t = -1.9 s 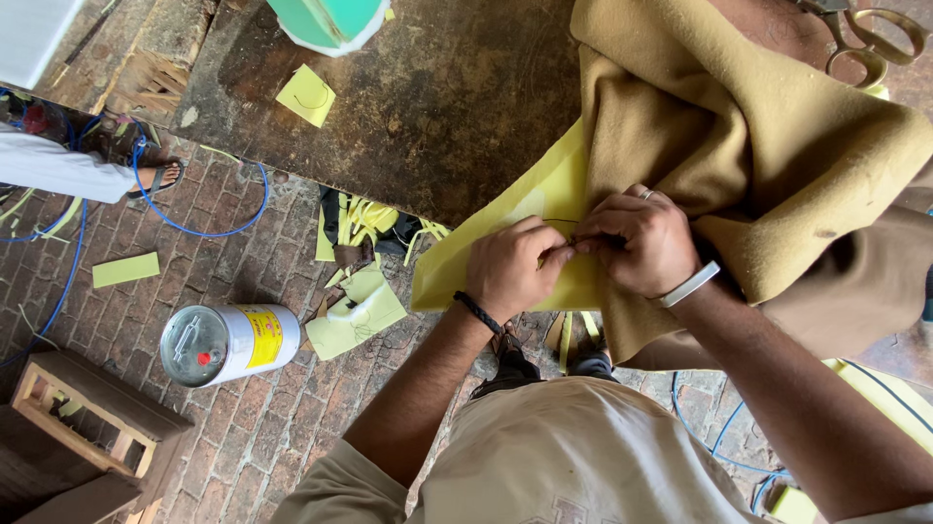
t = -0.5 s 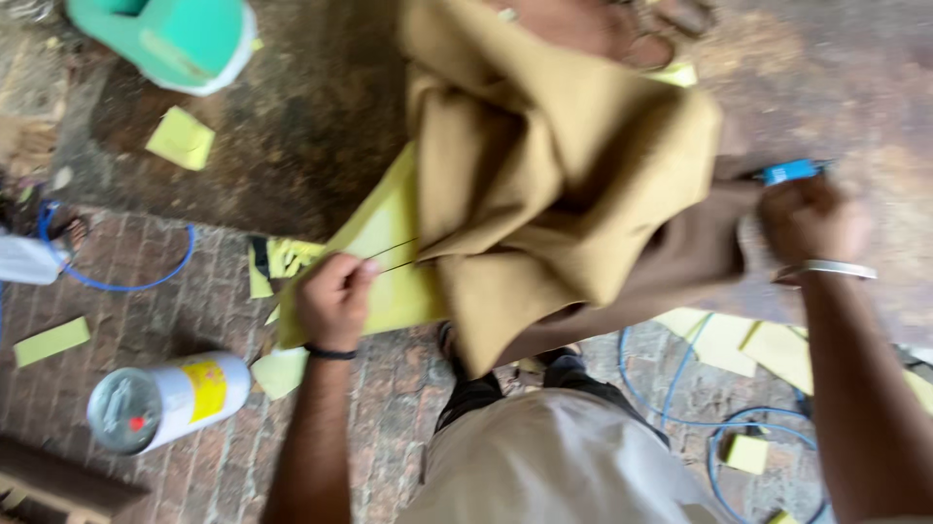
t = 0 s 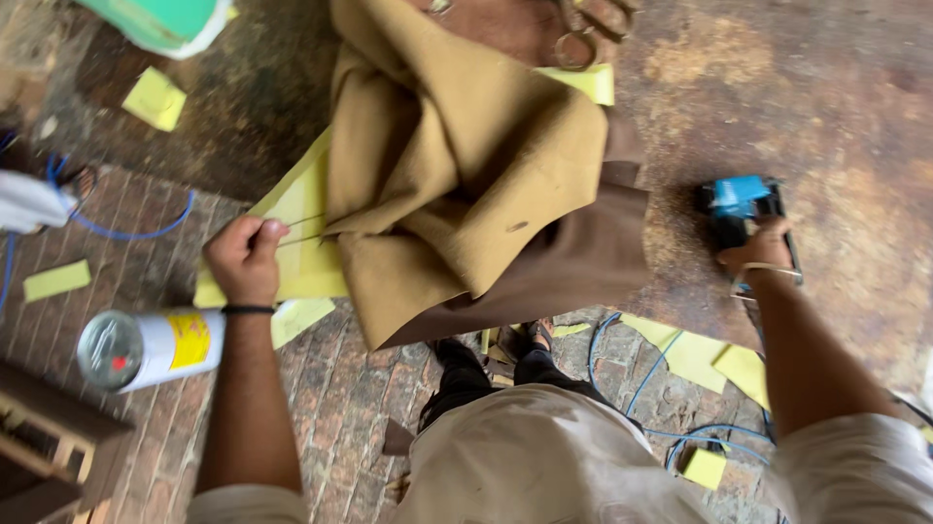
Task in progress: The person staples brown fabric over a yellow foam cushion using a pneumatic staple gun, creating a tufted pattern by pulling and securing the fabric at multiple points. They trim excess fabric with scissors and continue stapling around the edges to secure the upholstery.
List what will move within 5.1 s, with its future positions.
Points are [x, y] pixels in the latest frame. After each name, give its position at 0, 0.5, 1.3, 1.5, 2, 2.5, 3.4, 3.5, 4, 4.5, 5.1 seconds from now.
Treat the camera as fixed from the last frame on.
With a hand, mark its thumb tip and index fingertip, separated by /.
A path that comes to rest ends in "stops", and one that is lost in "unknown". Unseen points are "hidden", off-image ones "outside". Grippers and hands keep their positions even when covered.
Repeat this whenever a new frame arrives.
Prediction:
blue pneumatic staple gun: [745, 215] [482, 131] [376, 160] [373, 155] [371, 177] [389, 171] [404, 166] [399, 150] [407, 160] [370, 176] [431, 133]
black tufting thread: [300, 230] [317, 237] [312, 225] [318, 223] [312, 227] [316, 239] [320, 231] [322, 230] [326, 230] [247, 240] [310, 233]
left hand: [277, 222]/[278, 229] [281, 219]/[283, 232] [283, 211]/[291, 222] [290, 212]/[297, 221] [294, 212]/[296, 222] [292, 213]/[297, 219] [295, 202]/[301, 210] [297, 205]/[302, 212] [299, 200]/[304, 211] [298, 200]/[303, 209] [288, 211]/[295, 216]
right hand: [721, 254]/[775, 223] [531, 164]/[532, 96] [471, 159]/[466, 142] [469, 158]/[467, 137] [467, 168]/[469, 152] [483, 169]/[483, 152] [498, 158]/[497, 142] [496, 155]/[483, 146] [503, 165]/[502, 145] [466, 179]/[473, 161] [503, 178]/[520, 164]

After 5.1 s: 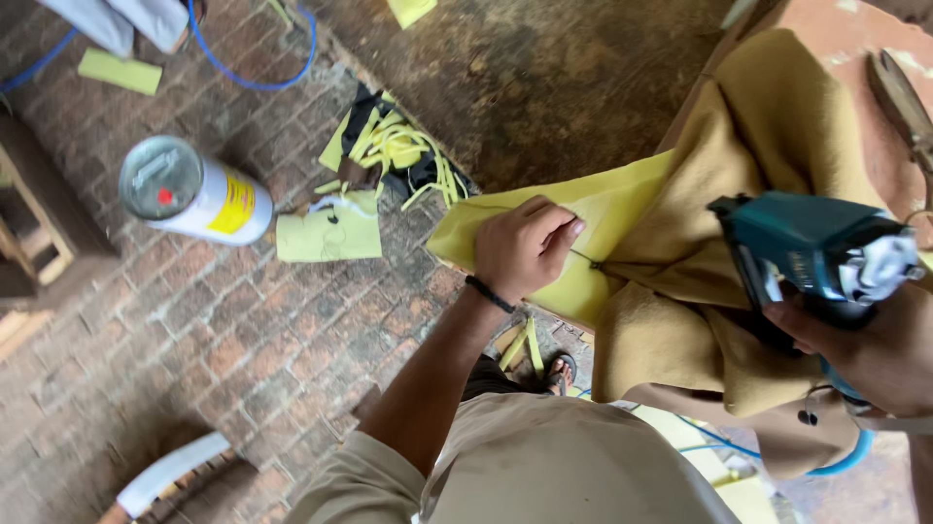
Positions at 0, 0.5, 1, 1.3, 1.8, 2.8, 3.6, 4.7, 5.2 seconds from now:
blue pneumatic staple gun: [809, 266] outside outside [924, 105] stops
brass-handled scissors: [911, 128] [911, 128] [911, 128] [892, 147] outside [666, 353] [853, 324] [863, 314] [863, 314]
brown fabric with tan backing: [722, 262] [722, 262] [722, 262] [722, 262] [722, 262] [722, 262] [718, 267] [620, 267] [625, 266]
black tufting thread: [580, 255] [483, 209] [561, 232] [553, 225] [570, 228] hidden hidden hidden hidden
left hand: [579, 223]/[571, 227] [583, 268]/[587, 221] [568, 260]/[564, 224] [574, 220]/[560, 212] [558, 169]/[562, 188] [329, 47]/[319, 56] [675, 257]/[690, 264] [704, 171]/[689, 101] [708, 123]/[706, 114]
right hand: [778, 318]/[797, 314] [926, 269]/outside [897, 116]/outside [842, 210]/[870, 192] [919, 406]/[891, 372] [639, 426]/[629, 448] [814, 331]/[805, 350] [810, 260]/[831, 256] [805, 306]/[820, 266]

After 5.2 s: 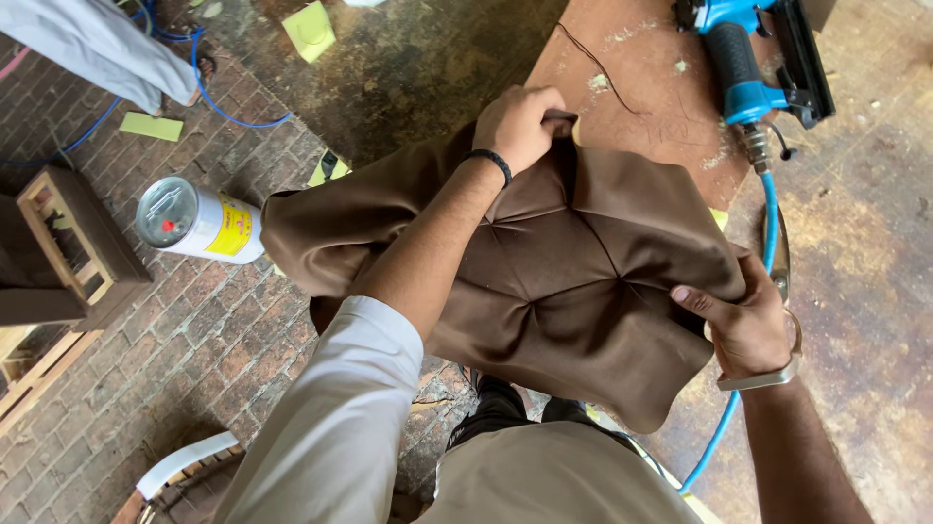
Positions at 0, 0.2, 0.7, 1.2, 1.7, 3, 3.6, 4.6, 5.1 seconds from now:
blue pneumatic staple gun: [751, 58] [751, 58] [751, 58] [751, 58] [751, 58] [751, 58] [746, 28] [690, 362] [701, 309]
brown fabric with tan backing: [518, 269] [504, 262] [477, 241] [491, 236] [495, 234] [518, 223] [513, 215] [529, 215] [534, 210]
left hand: [564, 123]/[561, 114] [549, 112]/[548, 105] [570, 199]/[566, 191] [603, 269]/[608, 252] [611, 267]/[617, 252] [644, 284]/[642, 225] [638, 283]/[646, 226] [622, 285]/[623, 225] [626, 279]/[637, 223]
right hand: [679, 292]/[706, 248] [651, 307]/[669, 257] [642, 298]/[647, 280] [656, 271]/[654, 265] [648, 285]/[645, 281] [677, 228]/[701, 208] [688, 93]/[740, 51] [706, 368]/[664, 351] [651, 329]/[679, 288]

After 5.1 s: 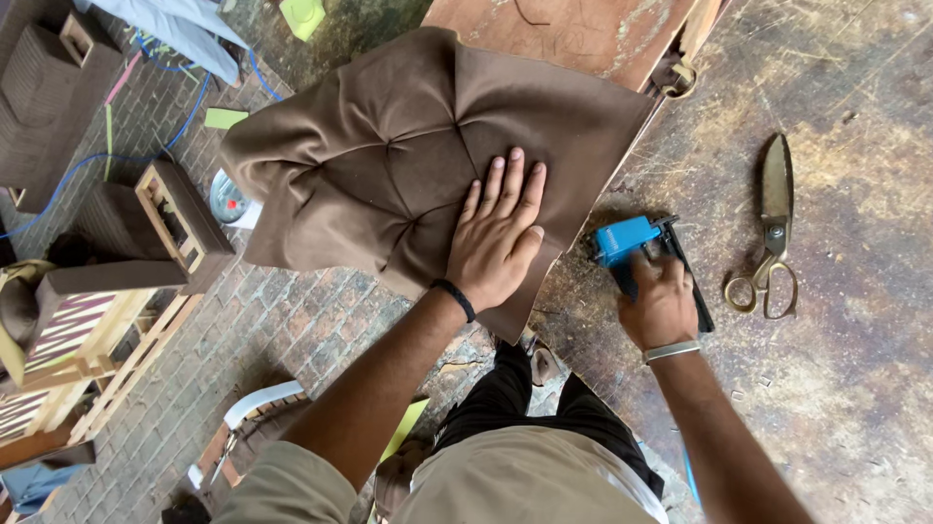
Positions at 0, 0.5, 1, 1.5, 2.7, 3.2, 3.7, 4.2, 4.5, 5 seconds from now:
blue pneumatic staple gun: [649, 262] [641, 269] [625, 273] [638, 267] [623, 294] [605, 319] [584, 324] [564, 337] [574, 325] [662, 285]
left hand: [533, 231]/[537, 169] [542, 238]/[533, 174] [541, 244]/[517, 174] [535, 242]/[517, 175] [468, 213]/[458, 161] [509, 285]/[505, 225] [509, 307]/[511, 225] [480, 279]/[508, 219] [476, 287]/[508, 218] [528, 288]/[500, 212]
right hand: [605, 287]/[637, 240] [553, 253]/[565, 249] [575, 304]/[597, 277] [615, 298]/[656, 265] [608, 320]/[616, 314] [587, 345]/[598, 312] [578, 350]/[583, 308] [552, 369]/[559, 341] [570, 357]/[578, 344] [632, 301]/[645, 279]

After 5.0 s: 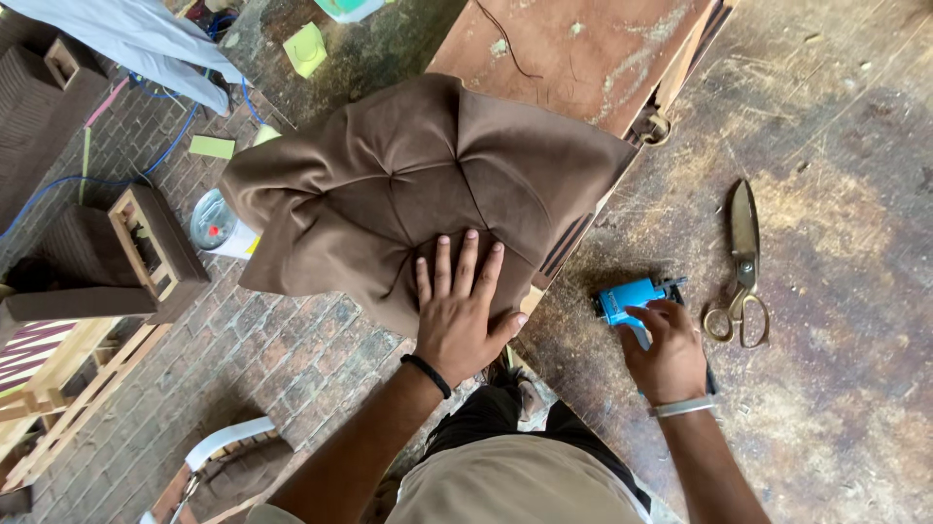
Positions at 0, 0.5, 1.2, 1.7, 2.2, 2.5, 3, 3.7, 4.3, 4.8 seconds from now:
blue pneumatic staple gun: [644, 313] [576, 297] [576, 297] [576, 297] [576, 297] [576, 297] [576, 297] [576, 297] [576, 297] [659, 318]
brown fabric with tan backing: [423, 196] [400, 213] [396, 212] [392, 222] [334, 207] [343, 213] [341, 209] [344, 204] [345, 196] [349, 191]
foam-padded wooden furniture frame: [576, 58] [576, 58] [576, 58] [553, 47] [519, 113] stops
left hand: [521, 316]/[494, 242] [514, 236]/[496, 162] [495, 240]/[481, 168] [463, 228]/[454, 173] [393, 205]/[386, 187] [409, 201]/[401, 185] [434, 189]/[430, 187] [430, 229]/[428, 184] [440, 220]/[443, 173] [444, 203]/[444, 164]
right hand: [618, 328]/[629, 307] [453, 292]/[455, 282] [648, 96]/[677, 102] [633, 120]/[628, 137] [589, 239]/[613, 227] [439, 199]/[454, 141] [436, 185]/[436, 151] [462, 178]/[480, 167] [585, 200]/[589, 204] [640, 359]/[692, 339]

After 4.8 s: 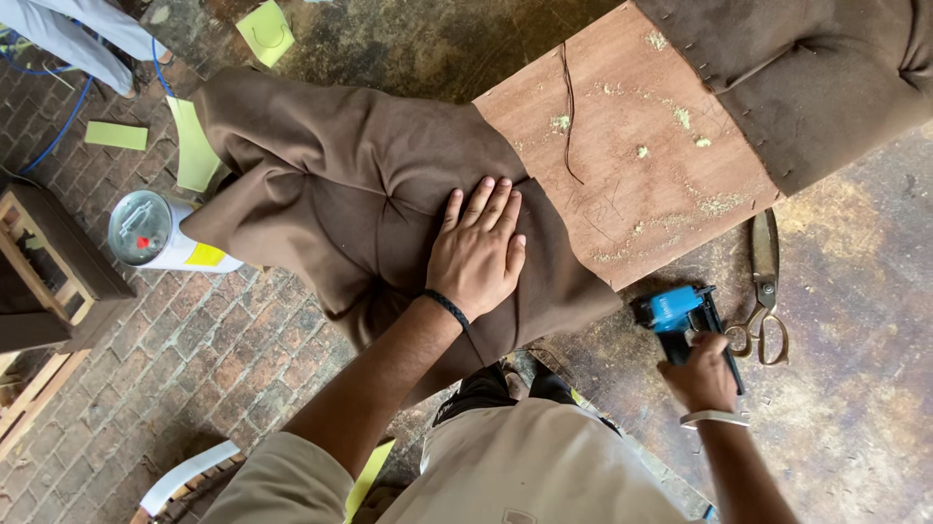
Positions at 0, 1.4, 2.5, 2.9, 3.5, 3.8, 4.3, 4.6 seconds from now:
blue pneumatic staple gun: [685, 327] [628, 123] [692, 141] [692, 141] [692, 141] [684, 114] [657, 313] [634, 333]
brown fabric with tan backing: [401, 218] [378, 212] [405, 230] [406, 225] [413, 217] [407, 217] [408, 226] [419, 217]
left hand: [519, 235]/[510, 190] [520, 236]/[507, 186] [518, 226]/[503, 177] [543, 255]/[511, 200] [588, 287]/[561, 219] [585, 284]/[558, 216] [576, 283]/[559, 213] [568, 276]/[562, 211]
right hand: [665, 364]/[707, 343] [635, 186]/[670, 117] [597, 294]/[599, 307] [587, 293]/[581, 291] [595, 284]/[593, 283] [626, 178]/[683, 112] [623, 341]/[635, 315] [605, 355]/[608, 330]

